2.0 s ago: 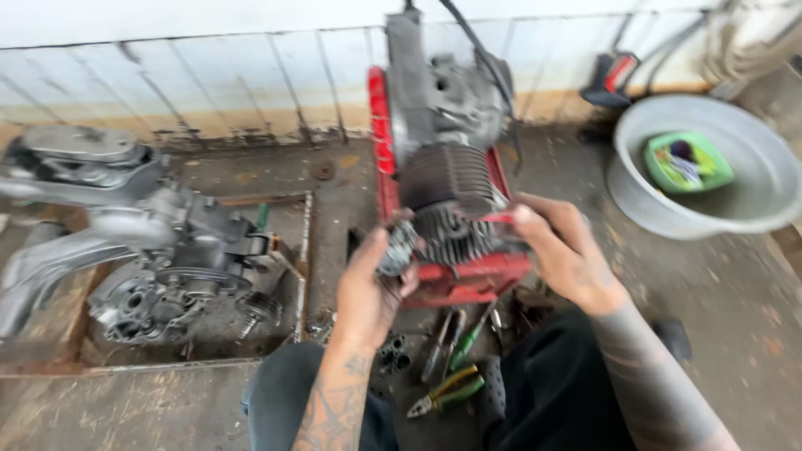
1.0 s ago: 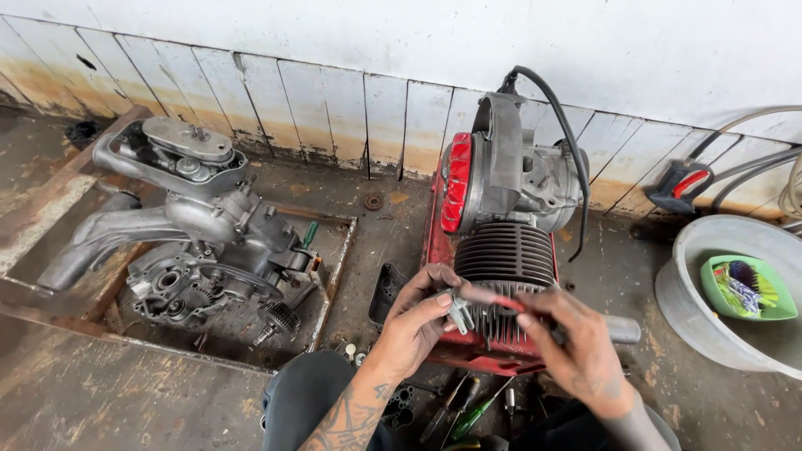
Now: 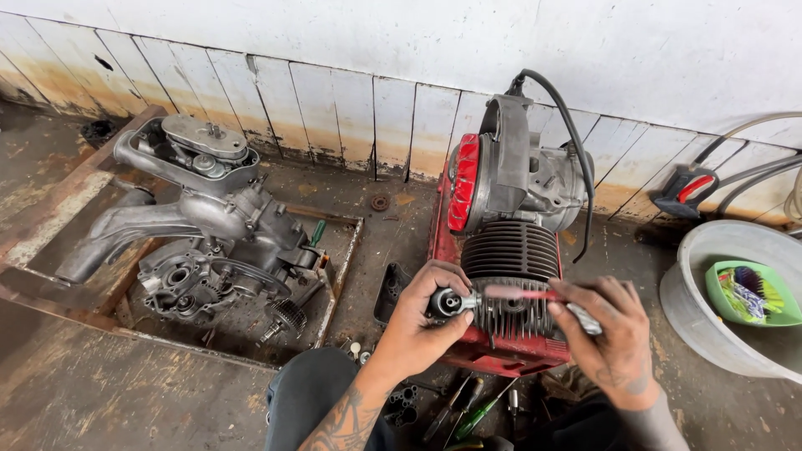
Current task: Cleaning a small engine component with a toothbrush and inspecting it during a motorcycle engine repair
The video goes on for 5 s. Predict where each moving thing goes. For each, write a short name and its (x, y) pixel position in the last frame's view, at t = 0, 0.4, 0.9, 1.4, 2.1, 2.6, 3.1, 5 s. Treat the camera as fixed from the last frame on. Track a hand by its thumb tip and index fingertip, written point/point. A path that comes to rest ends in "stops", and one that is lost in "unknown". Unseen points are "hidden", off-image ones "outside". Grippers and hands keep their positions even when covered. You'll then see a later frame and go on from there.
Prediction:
pink-red toothbrush: (546, 296) (544, 296) (551, 295) (552, 297) (543, 298) (538, 307) (521, 304) (628, 317)
small grey metal carburetor part: (451, 302) (448, 298) (445, 297) (448, 298) (468, 307) (466, 305) (497, 334) (596, 327)
left hand: (466, 319)/(463, 298) (461, 314)/(458, 295) (457, 313)/(453, 292) (460, 317)/(455, 285) (484, 328)/(467, 279) (481, 328)/(465, 278) (503, 357)/(511, 310) unknown
right hand: (550, 306)/(553, 285) (550, 308)/(552, 285) (556, 305)/(559, 282) (558, 309)/(560, 286) (547, 313)/(548, 291) (545, 315)/(546, 293) (517, 333)/(501, 306) (620, 339)/(585, 300)

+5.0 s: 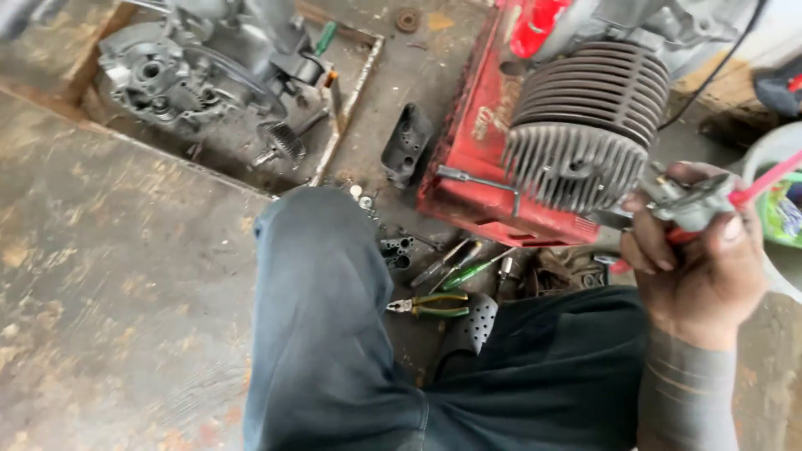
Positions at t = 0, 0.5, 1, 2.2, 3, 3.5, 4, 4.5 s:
pink-red toothbrush: (749, 192) (674, 240) (668, 206) (657, 163) (593, 163) (606, 162) (594, 170) (597, 171)
small grey metal carburetor part: (689, 200) (659, 198) (620, 217) (518, 159) (535, 168) (529, 173) (535, 177) (540, 181)
right hand: (729, 218)/(681, 166) (686, 218)/(652, 194) (648, 235)/(616, 185) (639, 189)/(636, 164) (598, 166)/(605, 139) (602, 168)/(613, 139) (594, 174)/(606, 145) (597, 175)/(608, 145)

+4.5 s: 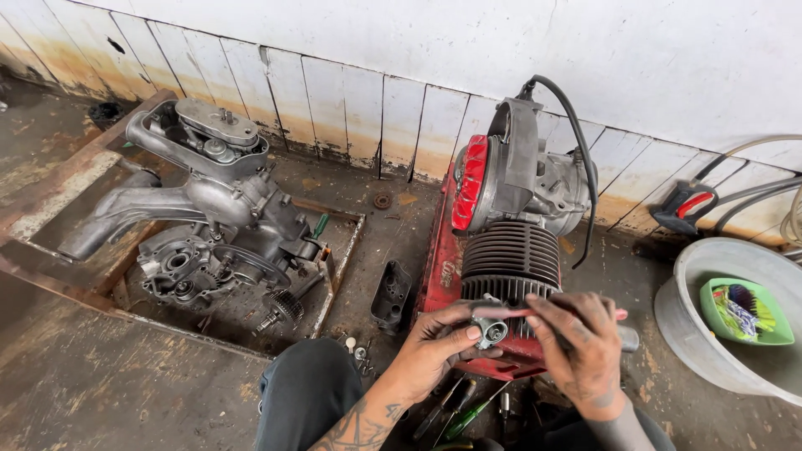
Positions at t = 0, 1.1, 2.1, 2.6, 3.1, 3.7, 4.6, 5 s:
pink-red toothbrush: (531, 313) (536, 314) (532, 313) (541, 308) (547, 304) (548, 309) (536, 325) (549, 315)
right hand: (533, 316)/(533, 295) (536, 320)/(535, 300) (533, 323)/(534, 300) (537, 317)/(539, 300) (541, 314)/(543, 296) (543, 316)/(545, 298) (540, 326)/(539, 307) (547, 325)/(545, 304)

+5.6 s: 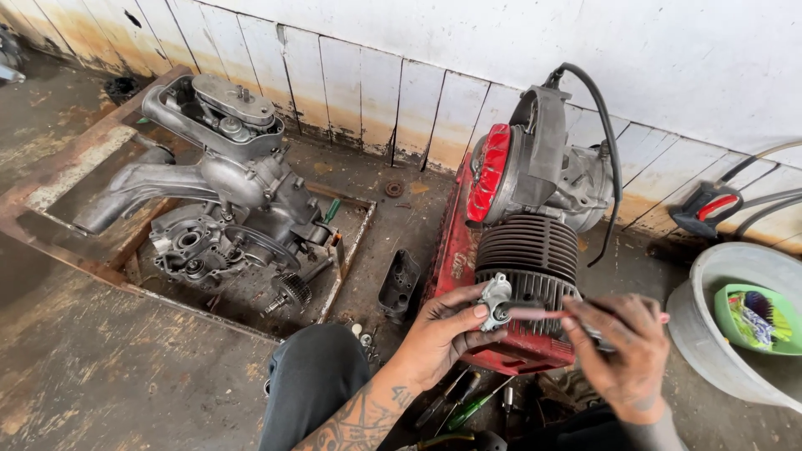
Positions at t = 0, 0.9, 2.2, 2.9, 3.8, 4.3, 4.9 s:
pink-red toothbrush: (566, 314) (549, 324) (531, 318) (535, 319) stops
small grey metal carburetor part: (496, 302) (491, 295) (474, 286) (475, 291) (473, 297) (484, 299) (487, 299)
left hand: (480, 311)/(494, 290) (474, 306)/(488, 283) (468, 299)/(466, 260) (468, 298)/(472, 274) (466, 297)/(468, 283) (474, 301)/(477, 293) (475, 300)/(479, 299)
right hand: (563, 321)/(564, 303) (552, 326)/(552, 308) (533, 325)/(534, 303) (536, 329)/(535, 306) (544, 321)/(546, 302) stops

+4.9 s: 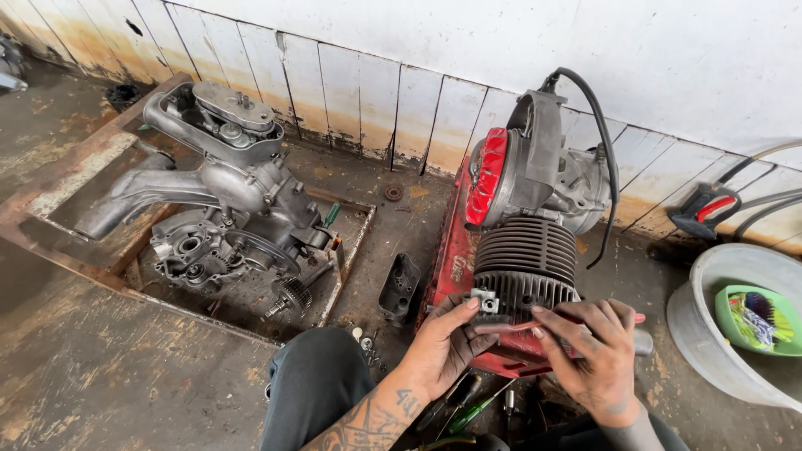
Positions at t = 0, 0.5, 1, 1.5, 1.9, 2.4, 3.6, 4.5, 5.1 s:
pink-red toothbrush: (536, 324) (546, 316) (540, 316) (537, 322) (541, 325) (534, 322) (543, 322) (563, 310) (544, 309)
small grey metal carburetor part: (484, 302) (482, 302) (477, 299) (477, 300) (473, 296) (467, 294) (466, 302) stops
left hand: (472, 303)/(476, 301) (469, 304)/(475, 299) (471, 306)/(464, 290) (470, 305)/(464, 289) (460, 298)/(462, 285) (458, 310)/(457, 282) (453, 319)/(462, 275) (448, 324)/(455, 277) (458, 334)/(454, 282)
right hand: (539, 324)/(540, 304) (540, 324)/(540, 303) (544, 325)/(537, 304) (544, 331)/(536, 308) (545, 330)/(540, 308) (536, 332)/(537, 308) (550, 331)/(544, 307) (559, 318)/(563, 300) (543, 323)/(544, 302)

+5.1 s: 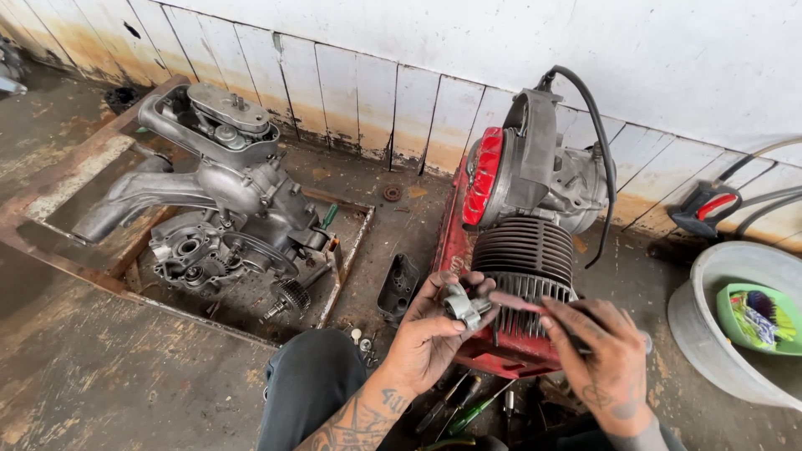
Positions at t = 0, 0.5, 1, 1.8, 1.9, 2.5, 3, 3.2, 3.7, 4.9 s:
pink-red toothbrush: (544, 311) (538, 315) (528, 325) (543, 314) (534, 324) (537, 326) (536, 330) (529, 333) (534, 336) (525, 342)
small grey metal carburetor part: (462, 307) (463, 315) (469, 314) (482, 317) (477, 314) (473, 312) (472, 312) (473, 312) (480, 315) (480, 320)
left hand: (458, 335)/(454, 283) (457, 333)/(458, 278) (469, 339)/(472, 272) (480, 330)/(472, 285) (476, 326)/(474, 283) (472, 312)/(484, 280) (470, 312)/(483, 280) (472, 313)/(483, 284) (481, 318)/(492, 291) (488, 335)/(493, 304)
right hand: (543, 325)/(544, 304) (539, 330)/(539, 304) (532, 335)/(531, 308) (546, 326)/(544, 303) (538, 336)/(537, 311) (539, 336)/(539, 312) (535, 342)/(534, 317) (531, 344)/(530, 321) (536, 346)/(531, 324) (532, 352)/(525, 327)

